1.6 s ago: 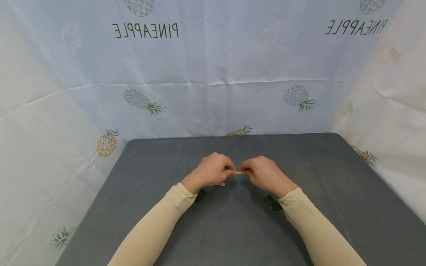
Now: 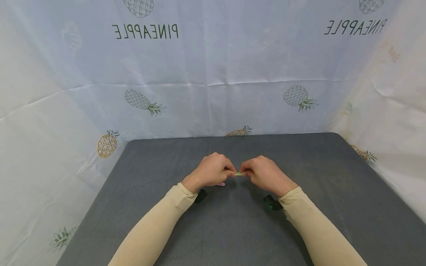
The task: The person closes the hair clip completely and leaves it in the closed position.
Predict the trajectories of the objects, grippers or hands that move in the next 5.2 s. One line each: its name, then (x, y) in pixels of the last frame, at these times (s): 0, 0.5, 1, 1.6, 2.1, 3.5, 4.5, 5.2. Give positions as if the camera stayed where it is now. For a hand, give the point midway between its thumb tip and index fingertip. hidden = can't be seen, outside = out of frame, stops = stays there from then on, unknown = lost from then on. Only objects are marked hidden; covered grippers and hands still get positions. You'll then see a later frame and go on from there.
pale yellow snap hair clip: (239, 174) (239, 174) (238, 175) (238, 175) (237, 175) (238, 184) (242, 183) hidden
left hand: (236, 176) (236, 177) (236, 177) (236, 177) (235, 180) (236, 187) (244, 183) (263, 184)
right hand: (243, 176) (243, 177) (241, 178) (241, 178) (242, 178) (241, 181) (258, 179) (264, 183)

